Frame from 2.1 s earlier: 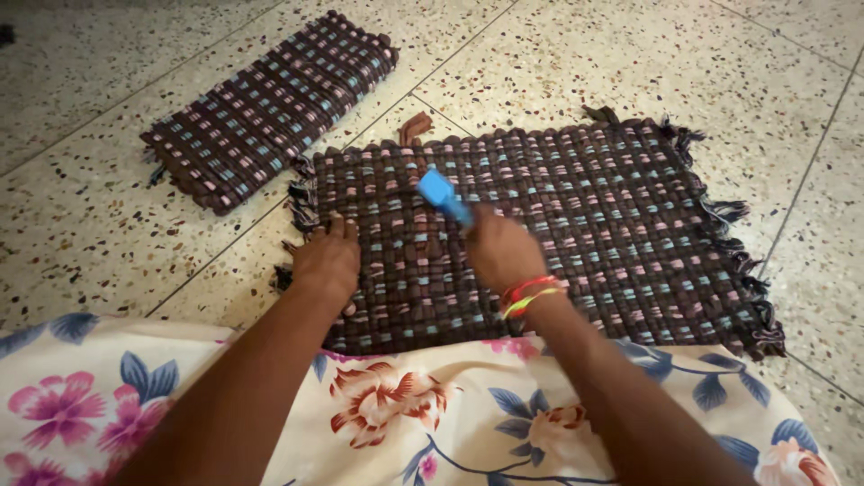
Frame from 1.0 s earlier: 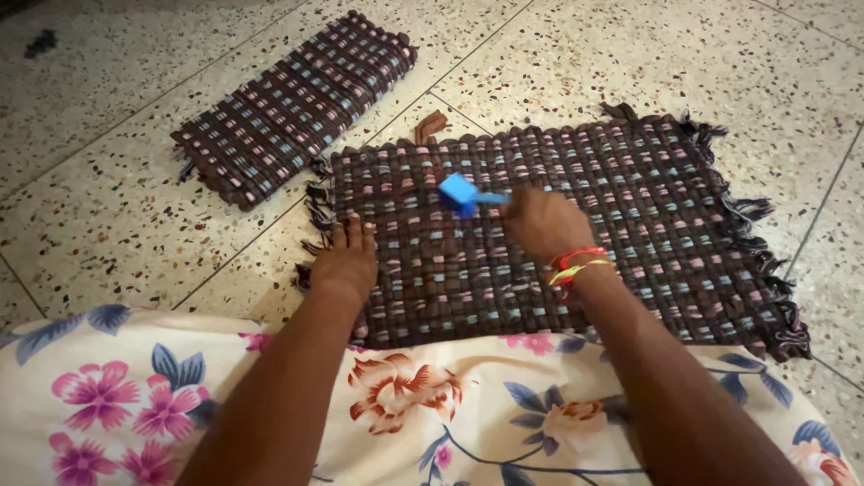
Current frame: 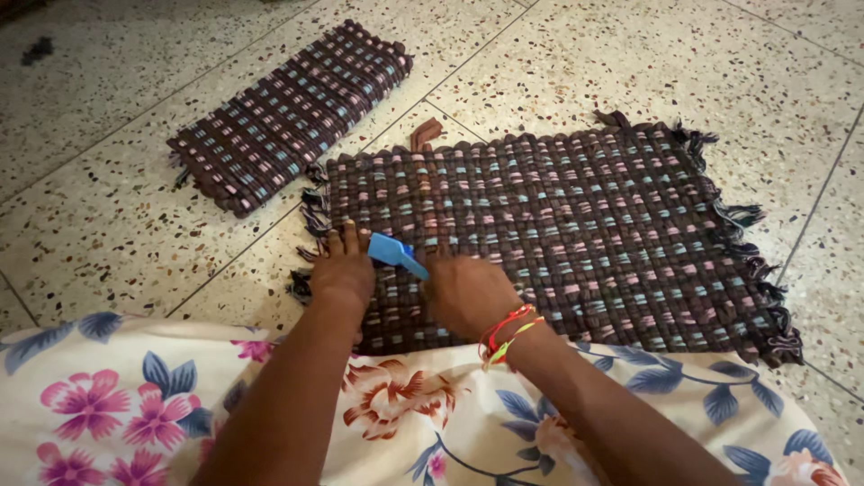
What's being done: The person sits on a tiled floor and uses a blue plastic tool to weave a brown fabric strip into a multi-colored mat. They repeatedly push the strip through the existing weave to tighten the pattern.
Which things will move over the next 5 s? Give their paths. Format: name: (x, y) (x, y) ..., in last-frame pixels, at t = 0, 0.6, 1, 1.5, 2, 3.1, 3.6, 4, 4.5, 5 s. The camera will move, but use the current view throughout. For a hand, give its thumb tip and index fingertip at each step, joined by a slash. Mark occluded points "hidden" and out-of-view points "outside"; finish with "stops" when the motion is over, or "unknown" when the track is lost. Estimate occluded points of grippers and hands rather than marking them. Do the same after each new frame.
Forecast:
blue plastic brush: (404, 258) (412, 258) (464, 220) (472, 211) (475, 204) (480, 201) (474, 205) (445, 219) (434, 228) (417, 249)
left hand: (350, 339)/(363, 229) (348, 328)/(363, 229) (347, 341)/(363, 239) (352, 297)/(361, 223) (346, 330)/(362, 221) (353, 305)/(364, 216) (365, 283)/(365, 211) (345, 340)/(362, 224) stops
right hand: (432, 288)/(435, 276) (437, 280)/(442, 267) (488, 234)/(507, 237) (499, 225)/(511, 226) (495, 217)/(510, 219) (499, 222)/(513, 222) (496, 217)/(509, 222) (476, 229)/(486, 232) (463, 242)/(479, 245) (448, 269)/(452, 258)

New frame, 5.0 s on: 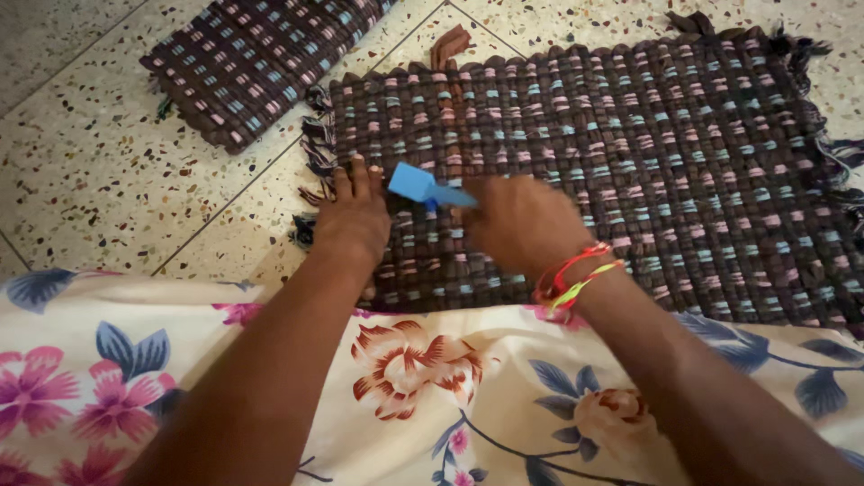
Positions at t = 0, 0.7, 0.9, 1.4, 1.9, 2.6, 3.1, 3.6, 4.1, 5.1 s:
blue plastic brush: (433, 192) (460, 168) (508, 139) (523, 130) (448, 176) (502, 150) (470, 166) (440, 194) (431, 203) (483, 155)
right hand: (471, 215)/(475, 202) (496, 186)/(508, 182) (531, 157)/(549, 162) (542, 146)/(568, 154) (486, 201)/(500, 197) (528, 161)/(553, 165) (504, 178)/(526, 183) (483, 213)/(491, 209) (459, 232)/(478, 223) (513, 180)/(530, 188)

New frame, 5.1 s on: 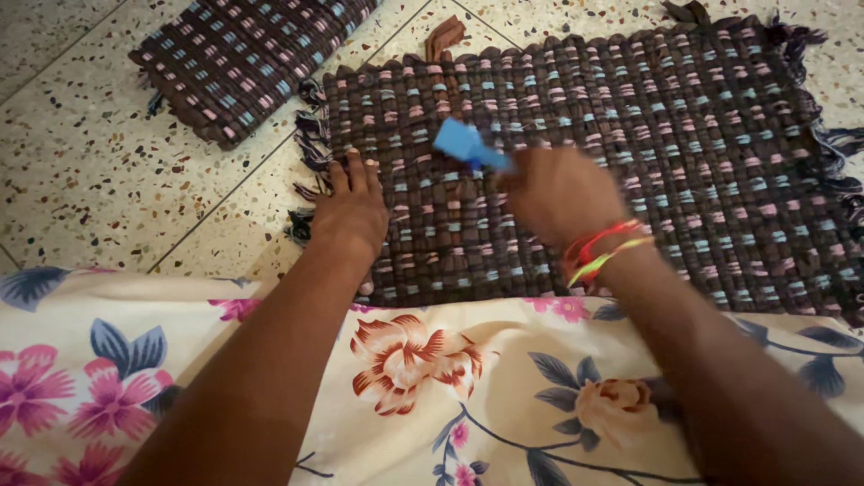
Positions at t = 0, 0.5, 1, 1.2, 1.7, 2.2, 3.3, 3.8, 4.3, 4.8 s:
blue plastic brush: (478, 151) (540, 126) (505, 143) (479, 159) (510, 145) (515, 145) (522, 143) (484, 161) (453, 179) (432, 200)
left hand: (357, 284)/(367, 167) (377, 223)/(371, 149) (362, 283)/(372, 161) (377, 240)/(376, 146) (363, 271)/(372, 161) (360, 279)/(374, 162) (370, 277)/(375, 160) (368, 283)/(375, 158) (369, 275)/(375, 158) (361, 282)/(373, 159)
right hand: (507, 176)/(525, 184) (559, 149)/(577, 155) (530, 158)/(553, 170) (500, 188)/(525, 195) (541, 162)/(559, 167) (542, 159)/(562, 174) (548, 156)/(567, 162) (520, 174)/(541, 183) (484, 201)/(505, 201) (462, 229)/(483, 230)

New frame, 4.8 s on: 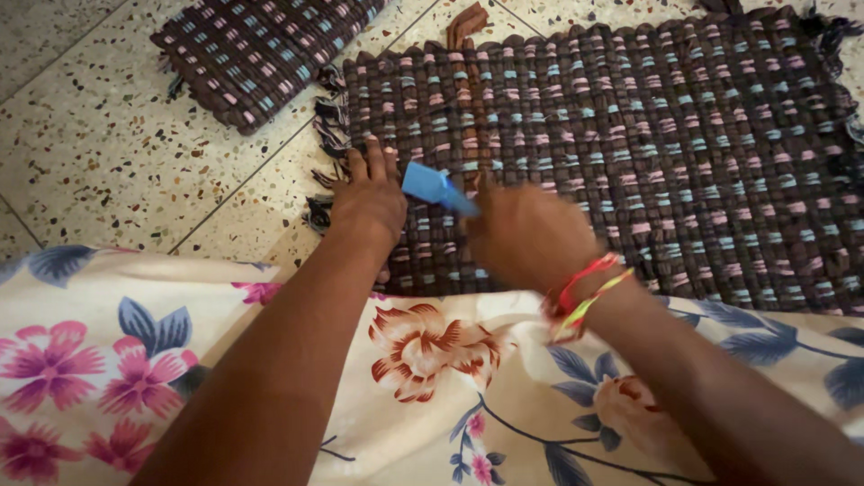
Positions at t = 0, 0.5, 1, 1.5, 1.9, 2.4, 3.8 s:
blue plastic brush: (447, 193) (448, 194) (486, 165) (517, 156) (527, 147) (491, 175) (518, 159)
left hand: (374, 275)/(387, 152) (374, 277)/(386, 151) (378, 274)/(388, 148) (393, 238)/(390, 141) (383, 255)/(388, 148) (381, 263)/(386, 152) (379, 266)/(390, 154)
right hand: (477, 223)/(498, 225) (470, 230)/(496, 229) (511, 203)/(523, 201) (546, 177)/(570, 185) (557, 162)/(574, 169) (524, 187)/(546, 189) (554, 177)/(572, 184)

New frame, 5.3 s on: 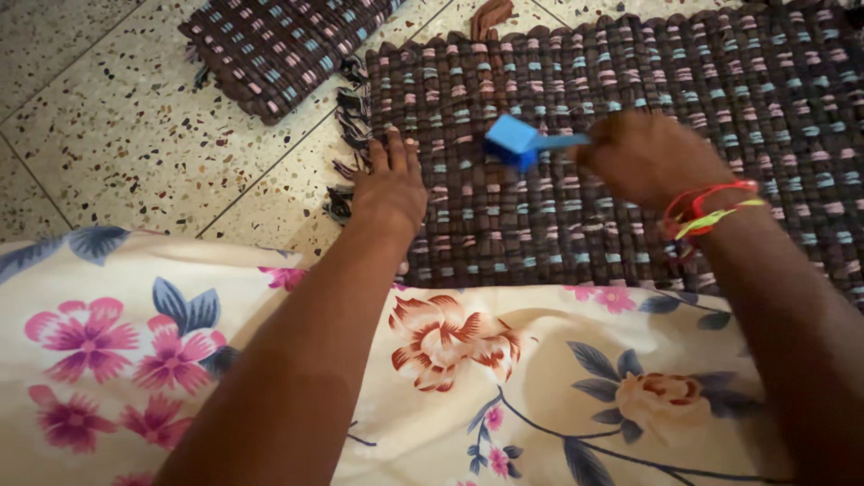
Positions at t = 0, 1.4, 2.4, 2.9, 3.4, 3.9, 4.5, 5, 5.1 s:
blue plastic brush: (536, 142) (481, 179) (549, 135) (568, 126) (557, 137) (530, 154) (542, 153) (527, 169) (570, 143)
left hand: (397, 254)/(405, 147) (390, 258)/(403, 146) (405, 238)/(405, 134) (394, 248)/(405, 145) (396, 255)/(408, 141) (408, 214)/(408, 134) (396, 249)/(407, 137) (392, 262)/(407, 146) (402, 217)/(410, 134)
right hand: (571, 153)/(590, 164) (516, 210)/(522, 198) (574, 154)/(595, 164) (601, 132)/(618, 142) (586, 148)/(607, 159) (570, 166)/(591, 175) (577, 167)/(608, 179) (566, 187)/(586, 187) (602, 159)/(630, 168)

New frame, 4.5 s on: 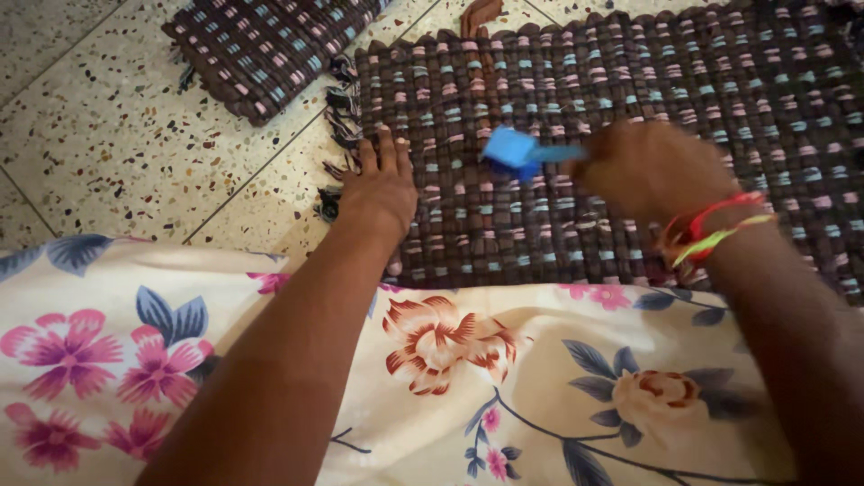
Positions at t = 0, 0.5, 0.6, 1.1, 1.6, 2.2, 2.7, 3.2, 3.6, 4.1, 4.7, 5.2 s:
blue plastic brush: (533, 153) (519, 168) (562, 142) (508, 168) (506, 152) (505, 157) (470, 188) (469, 196) (552, 130) (546, 137) (528, 142) (488, 168)
left hand: (388, 249)/(398, 136) (384, 262)/(398, 145) (394, 217)/(401, 133) (394, 247)/(398, 145) (417, 235)/(395, 135) (406, 207)/(394, 131) (407, 188)/(394, 132) (407, 193)/(395, 131) (410, 189)/(394, 131) (408, 195)/(395, 132) (419, 185)/(394, 125) (409, 195)/(395, 130)
right hand: (569, 166)/(600, 179) (558, 186)/(578, 187) (594, 158)/(622, 167) (540, 186)/(570, 188) (540, 175)/(567, 175) (539, 183)/(552, 192) (504, 228)/(513, 215) (496, 241)/(510, 230) (582, 151)/(600, 156) (579, 160)/(595, 183) (556, 160)/(584, 162) (523, 190)/(543, 190)

